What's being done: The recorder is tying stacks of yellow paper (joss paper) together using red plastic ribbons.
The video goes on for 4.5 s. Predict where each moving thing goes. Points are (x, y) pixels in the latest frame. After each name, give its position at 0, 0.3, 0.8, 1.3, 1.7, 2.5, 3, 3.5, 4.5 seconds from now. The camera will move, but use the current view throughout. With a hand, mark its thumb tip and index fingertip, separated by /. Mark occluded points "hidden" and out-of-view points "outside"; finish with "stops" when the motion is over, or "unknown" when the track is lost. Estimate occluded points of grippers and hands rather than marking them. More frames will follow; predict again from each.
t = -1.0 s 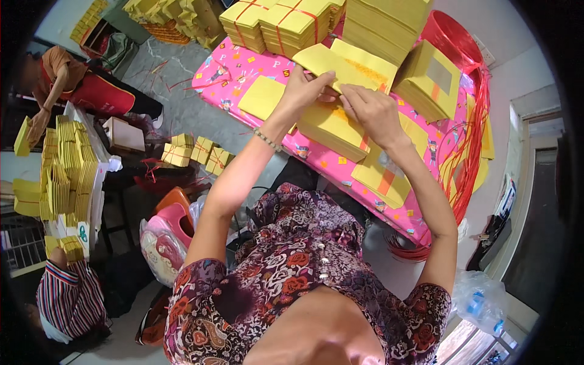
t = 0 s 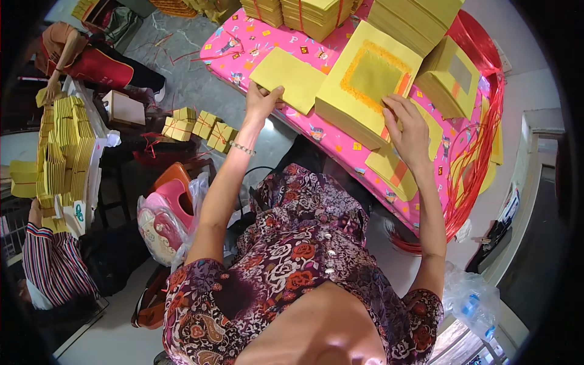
yellow joss paper with gold foil square: (370, 79) (370, 79) (370, 79) (370, 79) (370, 79) (372, 78) (373, 76) (377, 59) (375, 61)
left hand: (281, 87)/(269, 77) (281, 86)/(269, 77) (281, 89)/(253, 77) (336, 97)/(334, 83) (363, 125)/(365, 117) (366, 122)/(363, 115) (368, 119)/(364, 112) (379, 99)/(395, 75) (386, 99)/(397, 69)

